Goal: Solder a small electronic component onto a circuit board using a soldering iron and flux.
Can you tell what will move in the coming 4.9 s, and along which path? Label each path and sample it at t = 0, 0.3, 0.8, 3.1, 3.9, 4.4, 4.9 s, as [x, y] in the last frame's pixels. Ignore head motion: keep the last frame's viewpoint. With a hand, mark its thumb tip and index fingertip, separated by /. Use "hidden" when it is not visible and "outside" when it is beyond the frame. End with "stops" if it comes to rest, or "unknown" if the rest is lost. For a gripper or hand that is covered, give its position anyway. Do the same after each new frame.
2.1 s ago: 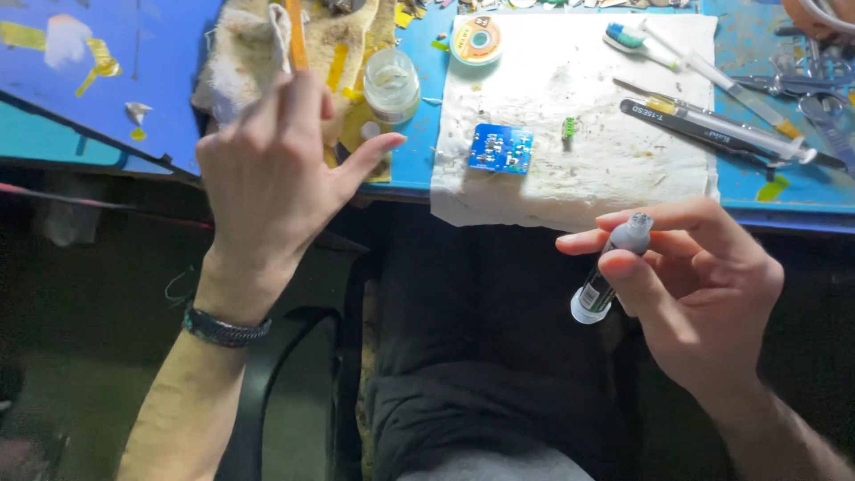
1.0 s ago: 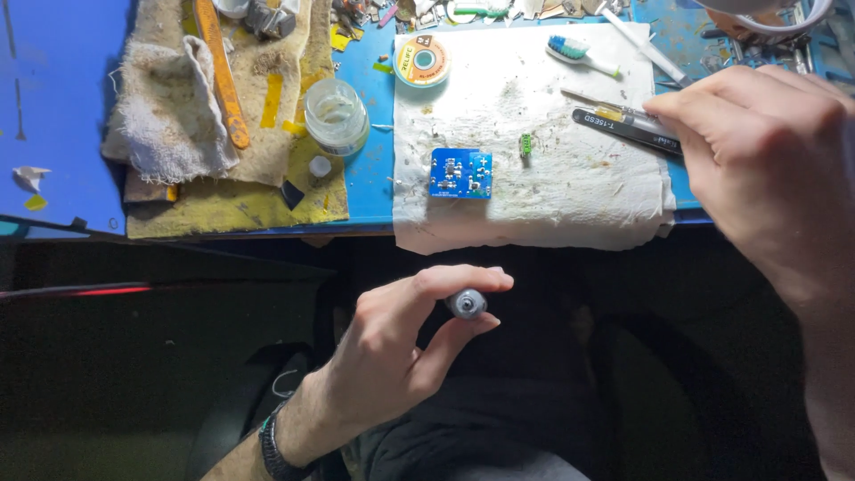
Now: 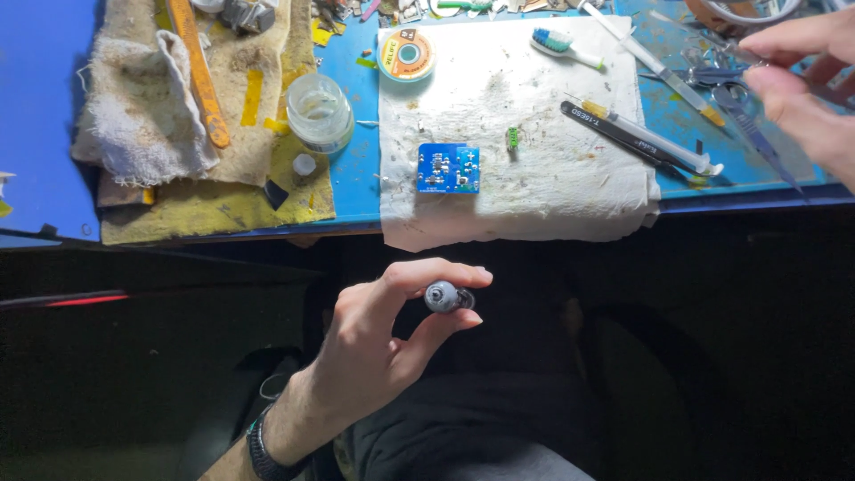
solder paste syringe with black label: [448, 297] [455, 305] [462, 308] [361, 243] [397, 281] [405, 297] [403, 296]
slim metal spatula: [728, 72] [705, 118] [742, 70] [638, 118] stops
dark blue-handled scalpel: [757, 139] [757, 139] [757, 139] [596, 292] hidden hidden hidden
left hand: [477, 319]/[467, 278] [484, 328]/[467, 283] [480, 332]/[453, 299] [339, 247]/[370, 222] [429, 312]/[416, 274] [437, 322]/[412, 288] [434, 327]/[412, 292]
right hand: [757, 80]/[740, 44] [681, 113]/[683, 98] [744, 97]/[745, 62] [594, 347]/[572, 345] [483, 334]/[471, 346] [477, 347]/[469, 362] [478, 341]/[468, 351]

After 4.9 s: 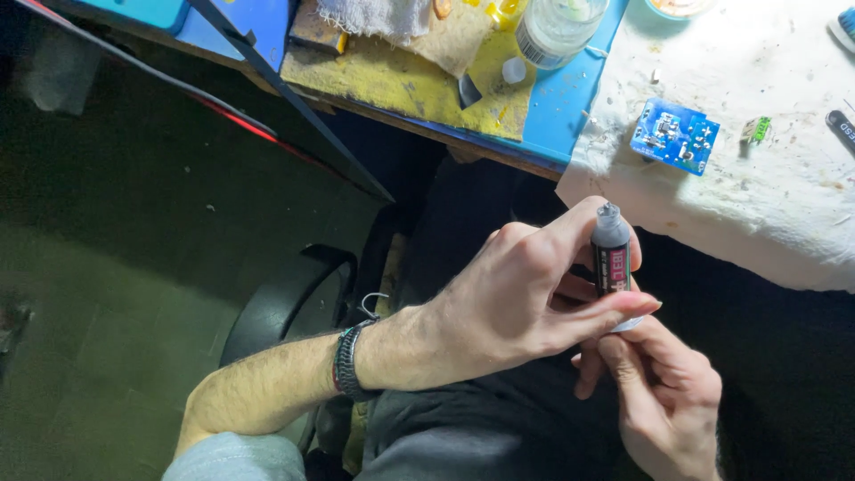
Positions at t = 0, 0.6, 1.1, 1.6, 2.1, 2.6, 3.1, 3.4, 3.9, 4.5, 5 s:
solder paste syringe with black label: [613, 265] [618, 266] [622, 229] [648, 158] [664, 179] [658, 194] [632, 184] [631, 180] [637, 185] stops
thin syringe with yellow needle hub: outside outside outside outside outside outside outside outside [848, 170] stops
dark blue-handled scalpel: hidden hidden [795, 331] outside outside outside hidden hidden hidden hidden hidden
left hand: [648, 312]/[623, 265] [656, 312]/[631, 268] [655, 281]/[659, 208] [696, 176]/[686, 100] [716, 194]/[710, 122] [694, 207]/[697, 148] [647, 198]/[670, 131] [633, 187]/[656, 121] [624, 191]/[653, 130] [621, 189]/[655, 133] [629, 189]/[658, 133]
right hand: [608, 338]/[589, 343] [605, 338]/[583, 345] [808, 373]/[751, 360] outside outside outside outside [828, 199]/[827, 173] [804, 221]/[810, 192] [801, 226]/[810, 193] [795, 221]/[803, 190]

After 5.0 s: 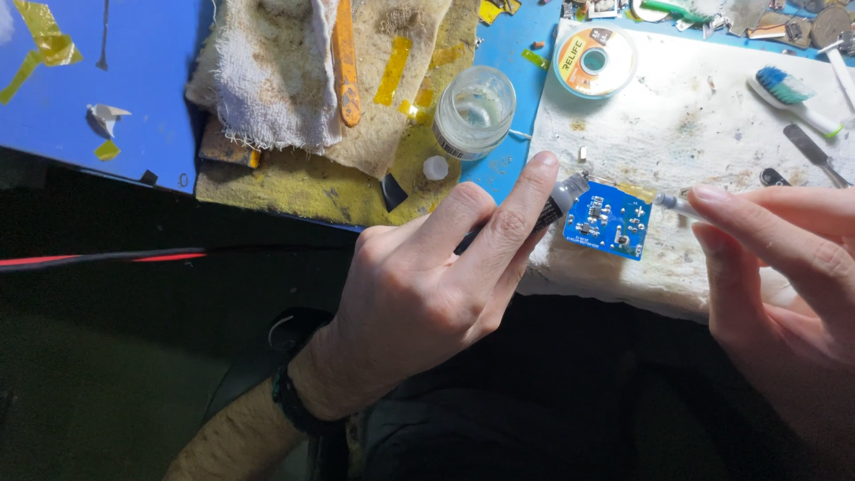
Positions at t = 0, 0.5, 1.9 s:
right hand: [710, 222]/[709, 192] [719, 226]/[719, 194] [725, 224]/[728, 195]

